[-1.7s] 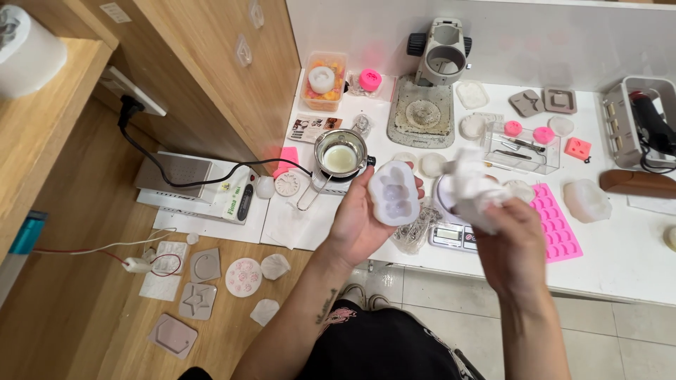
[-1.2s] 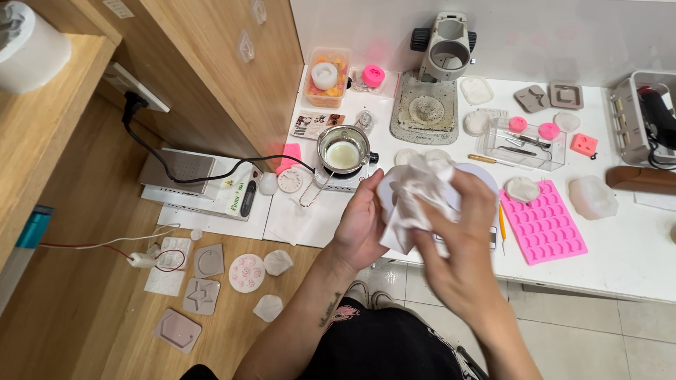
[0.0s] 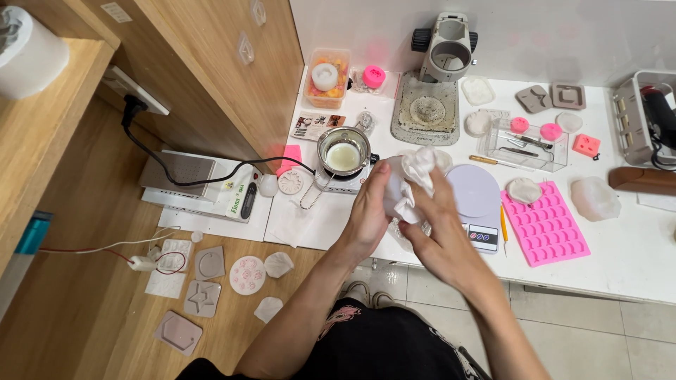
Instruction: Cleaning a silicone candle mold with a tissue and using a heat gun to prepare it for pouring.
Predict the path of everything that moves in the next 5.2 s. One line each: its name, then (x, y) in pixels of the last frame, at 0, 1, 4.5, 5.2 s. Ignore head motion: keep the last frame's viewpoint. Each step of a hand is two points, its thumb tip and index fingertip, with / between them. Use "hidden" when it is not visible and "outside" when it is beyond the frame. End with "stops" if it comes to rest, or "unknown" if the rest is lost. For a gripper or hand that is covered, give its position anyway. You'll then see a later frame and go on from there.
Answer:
translucent white silicone bunny mold: (396, 187) (446, 156) (537, 244) outside
crumpled white tissue: (418, 179) (464, 160) (582, 237) outside
left hand: (384, 165)/(409, 158) (435, 130)/(459, 126) (506, 221)/(541, 205) (662, 273)/outside
right hand: (405, 228)/(395, 184) (452, 192)/(450, 182) unknown

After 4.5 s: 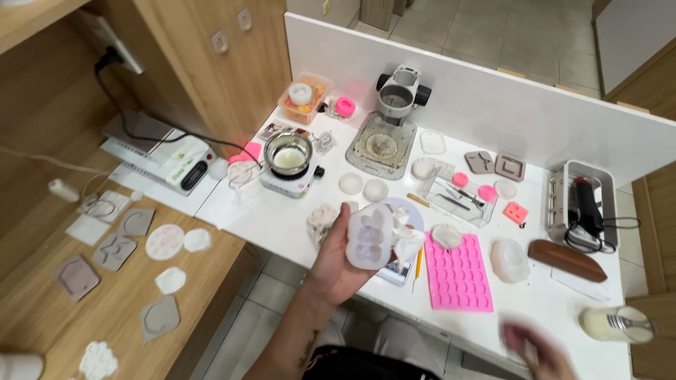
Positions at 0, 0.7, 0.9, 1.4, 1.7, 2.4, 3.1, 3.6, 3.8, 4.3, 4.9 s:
translucent white silicone bunny mold: (370, 236) (440, 288) (427, 291) (429, 304) (390, 287) (404, 274) (387, 273) (382, 278) (381, 280) (391, 281) (377, 278)
crumpled white tissue: (407, 239) (524, 320) (453, 294) (441, 306) (525, 298) (484, 299) (452, 300) (459, 342) (446, 315) (448, 322) (450, 329)
left hand: (344, 206)/(385, 206) (414, 251)/(459, 243) (409, 262)/(446, 250) (416, 278)/(447, 270) (363, 247)/(416, 247) (378, 247)/(408, 238) (360, 240)/(400, 237) (360, 240)/(401, 244) (357, 244)/(399, 245) (367, 249)/(406, 249) (352, 243)/(390, 241)

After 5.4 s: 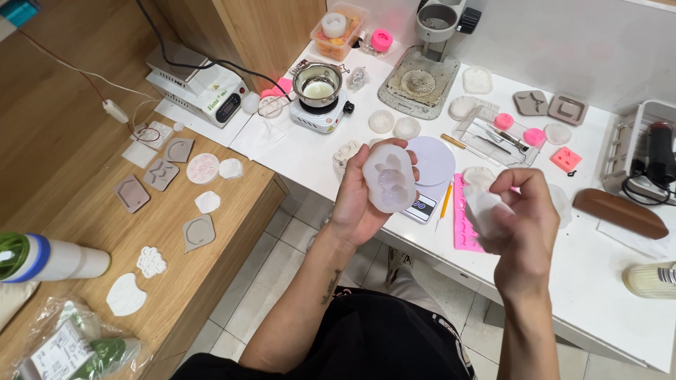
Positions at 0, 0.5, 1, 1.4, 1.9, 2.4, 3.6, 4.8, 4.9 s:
translucent white silicone bunny mold: (389, 178) (393, 180) (387, 177) (390, 180) (396, 181) (368, 175) (399, 187) (421, 174) (439, 170)
crumpled white tissue: (487, 214) (405, 191) (407, 202) (409, 211) (411, 221) (498, 210) (471, 186) (550, 242) (550, 234)
left hand: (365, 146)/(402, 143) (369, 150)/(402, 144) (373, 155)/(400, 149) (376, 155)/(403, 152) (383, 162)/(411, 152) (345, 146)/(381, 134) (374, 163)/(411, 147) (408, 144)/(437, 151) (428, 147)/(454, 153)
right hand: (505, 213)/(494, 192) (411, 216)/(403, 205) (399, 207)/(395, 217) (406, 204)/(404, 203) (407, 210)/(391, 198) (509, 206)/(487, 177) (449, 201)/(482, 175) (559, 247)/(581, 238) (616, 213)/(623, 208)

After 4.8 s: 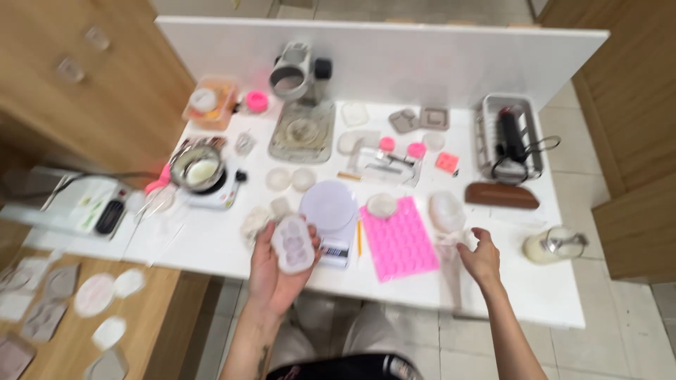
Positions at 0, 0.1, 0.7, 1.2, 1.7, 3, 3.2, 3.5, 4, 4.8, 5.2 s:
translucent white silicone bunny mold: (293, 244) (314, 230) (325, 227) (320, 220) (182, 330) (98, 308) (90, 294) (90, 300) (51, 293) (73, 170) (226, 48)
black heat gun with red nozzle: hidden hidden (512, 131) (544, 95) (205, 279) (109, 259) (98, 247) (98, 254) (47, 247) (65, 128) outside
left hand: (269, 220)/(302, 215) (294, 212)/(324, 207) (311, 208)/(334, 204) (311, 205)/(331, 197) (167, 330)/(200, 284) (107, 311)/(110, 294) (94, 302)/(106, 284) (90, 307)/(108, 289) (48, 294)/(67, 269) (84, 168)/(97, 139) (215, 48)/(222, 13)
right hand: (462, 244)/(477, 229) (491, 201)/(495, 194) (502, 153)/(525, 130) (531, 119)/(539, 108) (285, 281)/(256, 290) (244, 169)/(246, 166) (245, 171)/(245, 167) (244, 169)/(245, 164) (241, 147)/(241, 140) (147, 176)/(161, 177) outside

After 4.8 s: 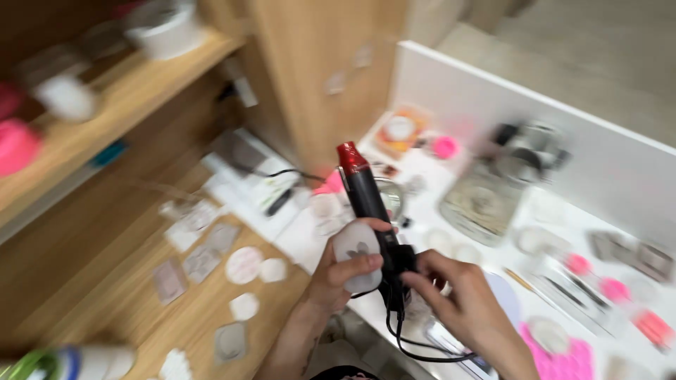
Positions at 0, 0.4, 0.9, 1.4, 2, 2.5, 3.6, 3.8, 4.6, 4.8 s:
translucent white silicone bunny mold: (358, 256) outside outside hidden outside outside outside outside outside outside
black heat gun with red nozzle: (373, 216) outside outside hidden hidden outside outside outside outside outside
left hand: (373, 266)/(386, 229) outside unknown

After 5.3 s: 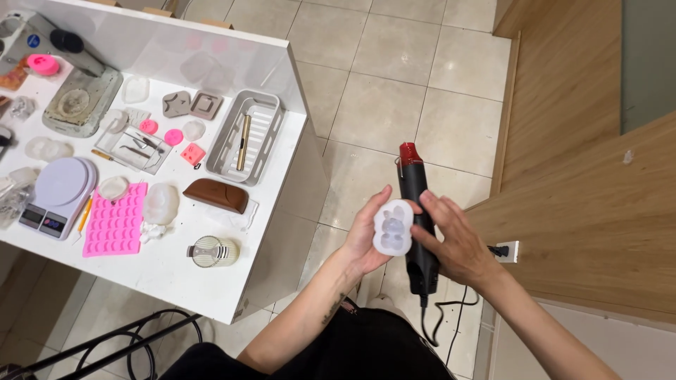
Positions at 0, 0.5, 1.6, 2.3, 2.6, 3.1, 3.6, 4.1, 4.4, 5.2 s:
translucent white silicone bunny mold: (393, 228) (351, 198) (379, 215) (381, 212) (381, 209) (398, 205) (409, 206) (406, 207) stops
black heat gun with red nozzle: (417, 220) (493, 224) (455, 251) (461, 248) (469, 247) (504, 246) (490, 263) (483, 258) (477, 264) (474, 265)
left hand: (384, 190)/(414, 207) (339, 165)/(367, 177) (372, 195)/(388, 206) (376, 189)/(387, 200) (378, 188)/(388, 198) (389, 183)/(402, 192) (403, 188)/(409, 195) (399, 187)/(406, 196) (398, 187)/(404, 192) (399, 187)/(407, 189)
right hand: (416, 243)/(405, 224) (484, 233)/(501, 206) (442, 268)/(448, 232) (441, 262)/(454, 231) (450, 259)/(465, 227) (481, 258)/(507, 229) (467, 271)/(493, 245) (461, 266)/(487, 242) (457, 275)/(478, 246) (457, 275)/(475, 245)

